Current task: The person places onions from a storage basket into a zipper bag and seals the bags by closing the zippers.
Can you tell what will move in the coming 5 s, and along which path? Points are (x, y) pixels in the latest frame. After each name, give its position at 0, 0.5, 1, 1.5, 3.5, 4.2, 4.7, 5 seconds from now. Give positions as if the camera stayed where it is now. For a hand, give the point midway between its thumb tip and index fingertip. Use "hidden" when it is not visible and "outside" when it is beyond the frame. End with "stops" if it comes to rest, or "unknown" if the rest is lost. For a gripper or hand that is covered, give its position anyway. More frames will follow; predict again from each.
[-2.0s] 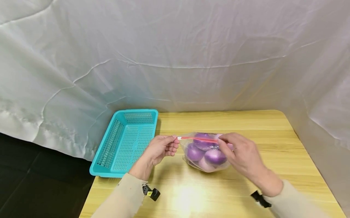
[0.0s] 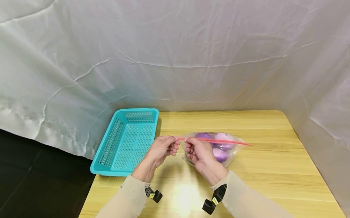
clear zipper bag of purple onions: (215, 149) (216, 147) (217, 148) (218, 147) (207, 149) stops
right hand: (186, 140) (188, 140) (189, 141) (192, 140) (218, 139) (224, 140) (231, 137) (237, 136)

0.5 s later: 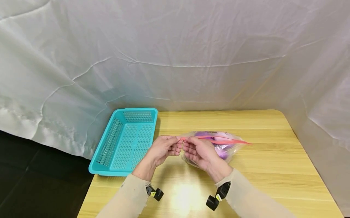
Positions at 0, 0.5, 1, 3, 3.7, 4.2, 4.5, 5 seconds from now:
clear zipper bag of purple onions: (215, 147) (216, 147) (217, 147) (206, 149) (206, 148) (205, 148) (205, 147) (204, 143)
left hand: (182, 141) (182, 140) (181, 140) (178, 139) (177, 139) (175, 138) (174, 138) (175, 131)
right hand: (187, 140) (188, 141) (191, 140) (217, 139) (223, 139) (231, 137) (236, 136) (238, 127)

